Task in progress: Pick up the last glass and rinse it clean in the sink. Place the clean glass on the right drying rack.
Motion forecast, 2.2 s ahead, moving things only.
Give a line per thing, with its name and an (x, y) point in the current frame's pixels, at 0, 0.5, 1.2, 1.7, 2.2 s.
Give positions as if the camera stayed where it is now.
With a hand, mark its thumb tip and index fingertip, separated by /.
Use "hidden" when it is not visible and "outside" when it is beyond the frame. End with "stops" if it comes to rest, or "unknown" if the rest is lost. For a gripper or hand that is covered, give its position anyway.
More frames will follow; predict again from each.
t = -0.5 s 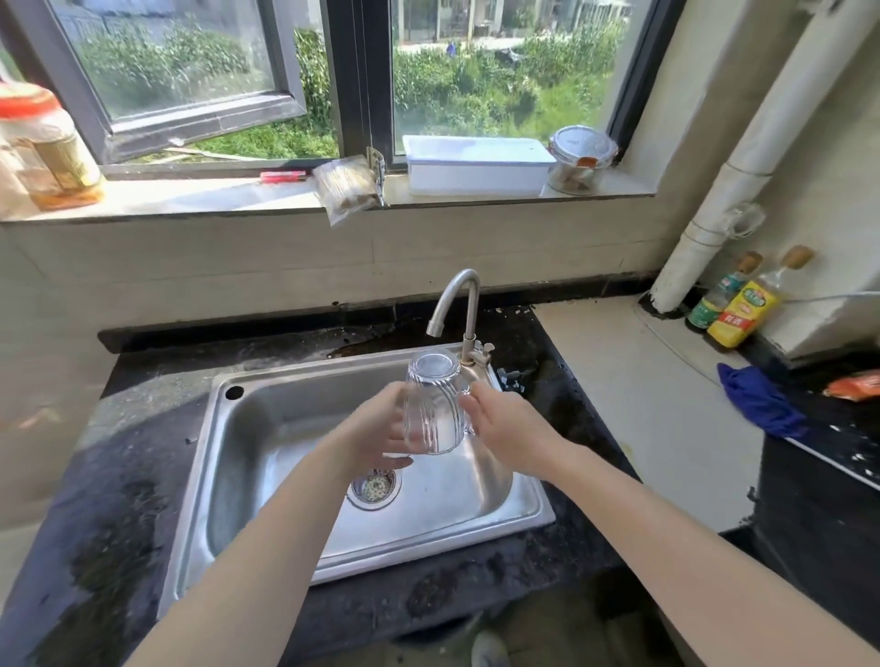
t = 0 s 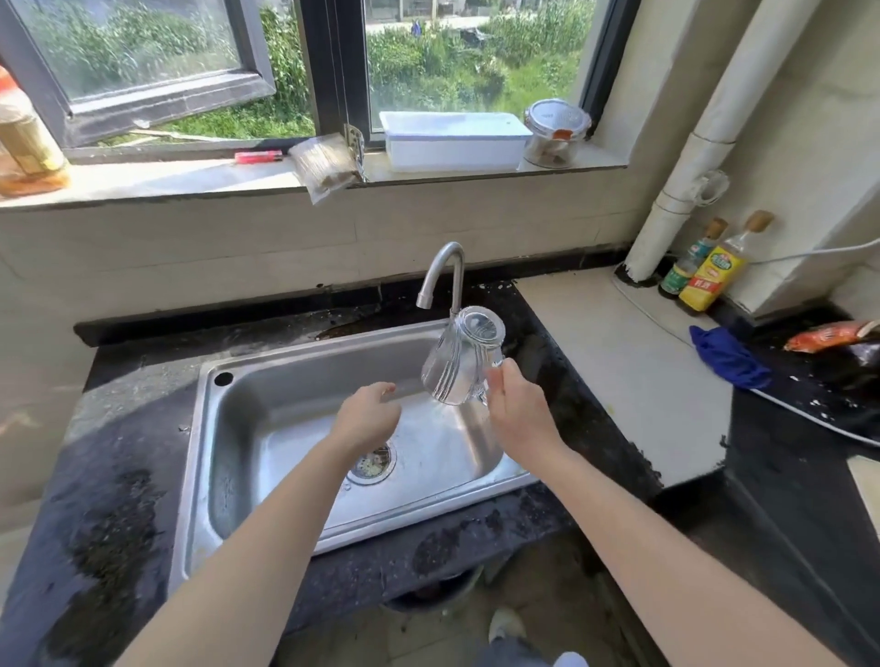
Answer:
clear ribbed glass mug: (462, 356) (641, 434) outside hidden hidden
left hand: (389, 408)/(395, 385) (568, 457)/(571, 429) outside outside outside
right hand: (489, 367)/(490, 391) (667, 449)/(671, 480) outside unknown

